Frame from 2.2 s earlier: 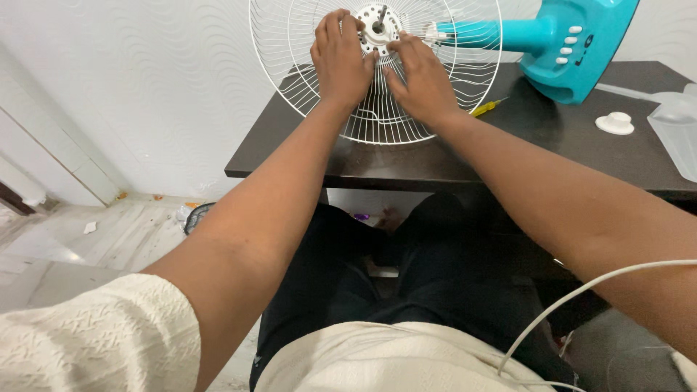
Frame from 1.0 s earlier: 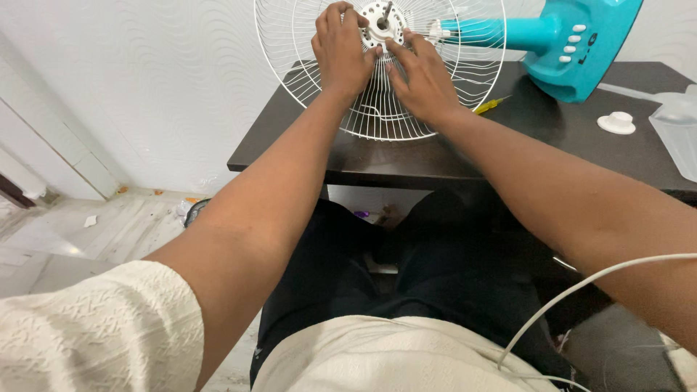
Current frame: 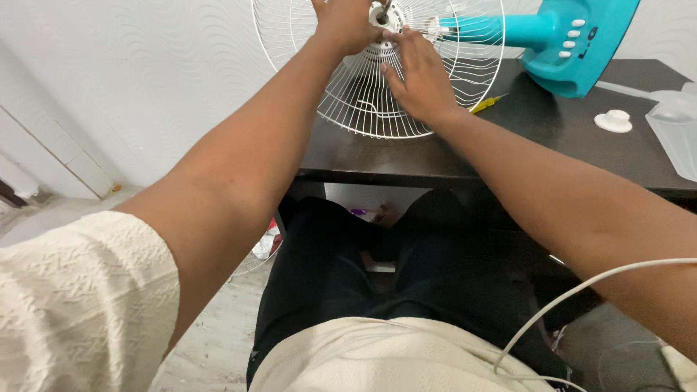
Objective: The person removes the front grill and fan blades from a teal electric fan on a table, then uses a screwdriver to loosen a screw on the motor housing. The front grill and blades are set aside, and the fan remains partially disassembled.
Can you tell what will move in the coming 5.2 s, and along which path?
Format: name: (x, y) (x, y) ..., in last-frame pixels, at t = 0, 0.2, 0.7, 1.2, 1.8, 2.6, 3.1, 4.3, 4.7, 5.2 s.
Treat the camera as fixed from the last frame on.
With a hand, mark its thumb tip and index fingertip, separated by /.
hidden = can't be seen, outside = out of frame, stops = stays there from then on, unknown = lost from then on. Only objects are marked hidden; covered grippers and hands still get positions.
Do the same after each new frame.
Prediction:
left hand: (390, 38)/(380, 9) (387, 38)/(381, 6) (390, 40)/(382, 5) (375, 31)/(365, 11) (385, 46)/(361, 18) (379, 50)/(363, 29) (357, 86)/(343, 39) (380, 106)/(351, 46) stops
right hand: (385, 65)/(394, 35) (384, 66)/(391, 35) (387, 66)/(392, 35) (397, 36)/(404, 20) (395, 33)/(401, 21) (393, 32)/(400, 24) (366, 26)/(396, 14) (379, 37)/(369, 13) (387, 34)/(365, 20) (361, 22)/(388, 11)

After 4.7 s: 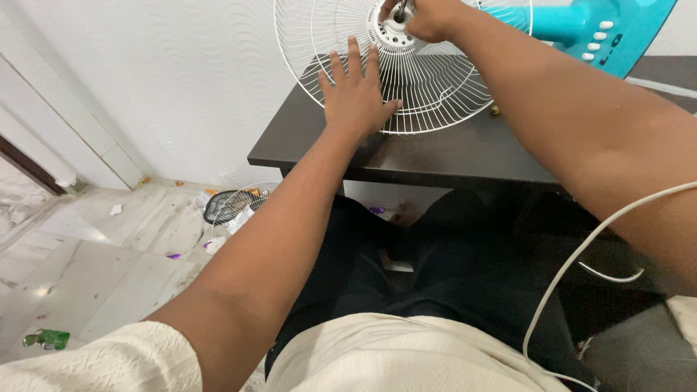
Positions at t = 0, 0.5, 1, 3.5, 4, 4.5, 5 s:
white plastic lock ring nut: (399, 17) (399, 16) (399, 19) (393, 26) (399, 29) (406, 32) (407, 30)
left hand: (399, 106)/(370, 45) (398, 105)/(370, 44) (399, 104)/(370, 44) (398, 102)/(371, 44) (396, 86)/(372, 39) (403, 34)/(393, 33) (409, 29)/(398, 35)
right hand: (407, 32)/(385, 19) (380, 20)/(409, 8) (385, 22)/(405, 16) (399, 30)/(408, 33) unknown

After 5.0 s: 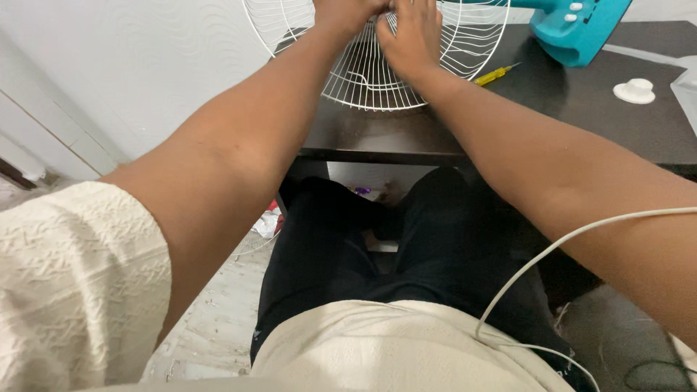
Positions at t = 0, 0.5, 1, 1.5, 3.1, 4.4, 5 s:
white plastic lock ring nut: (387, 2) outside outside outside stops
right hand: (381, 19)/(391, 7) (385, 31)/outside (388, 27)/outside (387, 25)/outside (392, 30)/(390, 9) (392, 35)/outside (387, 32)/(384, 13)

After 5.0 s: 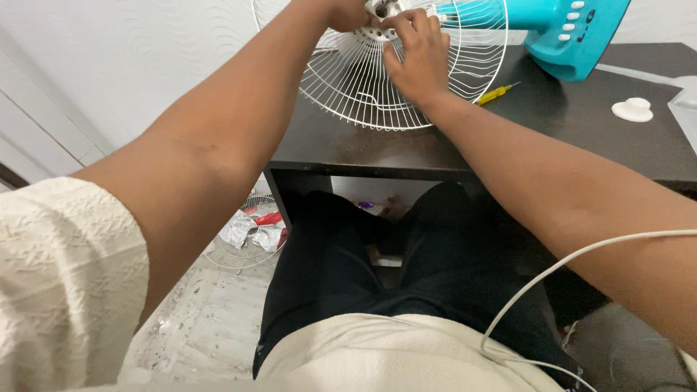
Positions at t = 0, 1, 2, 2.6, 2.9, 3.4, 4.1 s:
white plastic lock ring nut: (380, 9) (380, 11) (379, 11) (376, 27) (376, 29) (379, 25) (378, 23)
left hand: (374, 31)/(368, 13) (395, 35)/(373, 7) (381, 27)/(368, 19) (377, 48)/(367, 18) (380, 49)/(363, 17) (219, 1)/outside (372, 48)/(371, 22)
right hand: (388, 48)/(386, 30) (388, 45)/(397, 12) (389, 44)/(390, 31) (386, 49)/(392, 23) (383, 51)/(392, 20) (380, 49)/(372, 24) (381, 44)/(372, 23)

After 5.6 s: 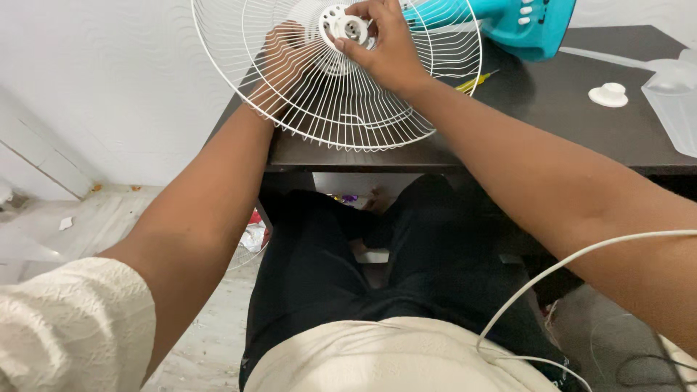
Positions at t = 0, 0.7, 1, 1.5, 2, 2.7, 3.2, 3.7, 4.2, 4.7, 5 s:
white wire fan grill: (340, 35) (347, 44) (353, 38) (353, 39) (350, 41) (367, 57) (390, 28) (397, 38) (405, 61) (419, 77) (421, 80)
white plastic lock ring nut: (353, 30) (365, 34) (391, 10) (400, 34) hidden hidden (414, 1) (424, 35) (434, 68) (447, 85) (450, 89)
teal fan body with white motor: (470, 9) (489, 3) stops
left hand: (327, 27)/(327, 28) (233, 37)/(245, 26) (243, 46)/(246, 29) (243, 63)/(248, 40) (245, 71)/(254, 47) (254, 74)/(273, 53) (280, 47)/(296, 45) (291, 72)/(303, 72) (300, 100)/(296, 84) (308, 114)/(303, 97) (314, 115)/(309, 98)
right hand: (338, 46)/(350, 19) (354, 43)/(361, 25) (379, 19)/(387, 1) (402, 34)/(402, 26) (353, 54)/(371, 48) (364, 58)/(372, 48) (403, 37)/outside (421, 53)/(425, 14) (489, 65)/(488, 47) (624, 98)/(644, 84) (593, 105)/(594, 86)

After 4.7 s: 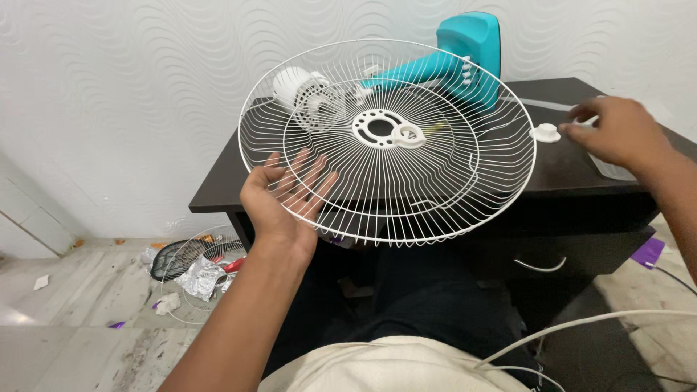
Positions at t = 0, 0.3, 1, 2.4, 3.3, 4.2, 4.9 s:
white wire fan grill: (381, 130) (384, 132) (386, 129) (657, 178) (664, 149) (623, 129) (588, 118)
white plastic lock ring nut: (407, 135) (411, 139) (412, 135) outside hidden hidden hidden
teal fan body with white motor: (431, 66) (431, 66) (431, 66) (431, 66) (431, 66) (428, 82) (411, 89)
white plastic blade cap: (546, 133) (545, 130) hidden hidden hidden hidden (568, 120)
translucent plastic fan blades: (608, 152) (608, 152) (599, 119) outside (663, 150) stops
left hand: (280, 172)/(274, 152) (286, 172)/(280, 153) (286, 170)/(280, 152) (534, 160)/(548, 163) (531, 120)/(530, 128) (309, 125)/(319, 114) (312, 148)/(318, 138)
right hand: (564, 131)/(579, 118) (540, 138)/(539, 120) (609, 131)/(661, 133) outside (624, 220)/(643, 198) (602, 187)/(614, 173) (555, 128)/(557, 111)

